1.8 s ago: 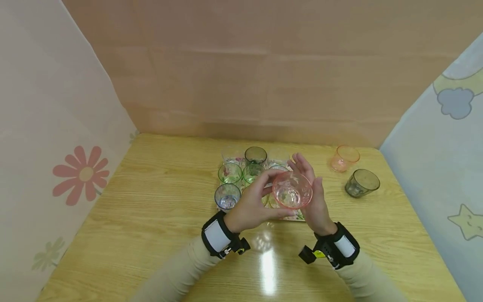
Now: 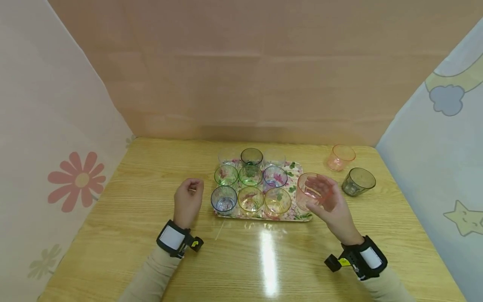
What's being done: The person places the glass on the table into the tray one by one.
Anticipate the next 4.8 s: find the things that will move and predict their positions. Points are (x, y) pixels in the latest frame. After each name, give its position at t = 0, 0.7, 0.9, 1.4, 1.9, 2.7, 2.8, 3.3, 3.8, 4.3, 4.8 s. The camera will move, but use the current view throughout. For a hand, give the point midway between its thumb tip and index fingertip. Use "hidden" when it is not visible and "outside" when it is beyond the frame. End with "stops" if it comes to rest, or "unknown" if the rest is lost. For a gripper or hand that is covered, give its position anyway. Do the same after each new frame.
pink translucent glass: (312, 191) (307, 180) (305, 174) (297, 167) (295, 165) stops
left hand: (205, 184) (216, 205) stops
right hand: (318, 192) (317, 179) (314, 174) (304, 167) (302, 165) (303, 163) (304, 163) (328, 158) (396, 148) (397, 163) (377, 171)

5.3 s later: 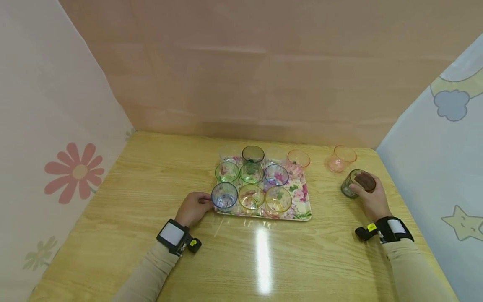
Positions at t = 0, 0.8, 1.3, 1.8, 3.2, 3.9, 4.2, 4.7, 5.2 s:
dark smoky glass: (357, 184) (355, 182) (337, 179) (316, 181) (300, 183) stops
right hand: (364, 180) (362, 181) (343, 177) (323, 178) (305, 183) (304, 182) (304, 182) (306, 181) (343, 159)

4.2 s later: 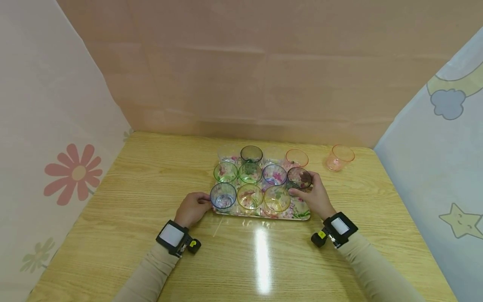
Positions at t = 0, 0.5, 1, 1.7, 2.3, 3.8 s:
right hand: (303, 182) (305, 181) (341, 158) (368, 139) (358, 152) (350, 155)

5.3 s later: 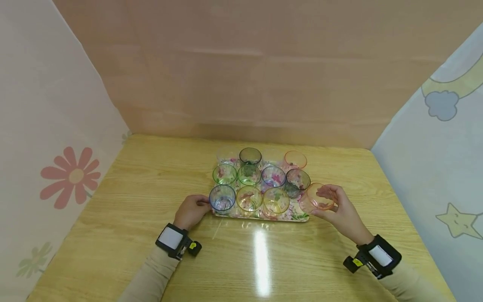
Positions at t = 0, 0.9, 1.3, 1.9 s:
peach-pink translucent glass: (318, 199) (304, 204) (303, 203) hidden
right hand: (324, 199) (307, 207) (306, 207) unknown

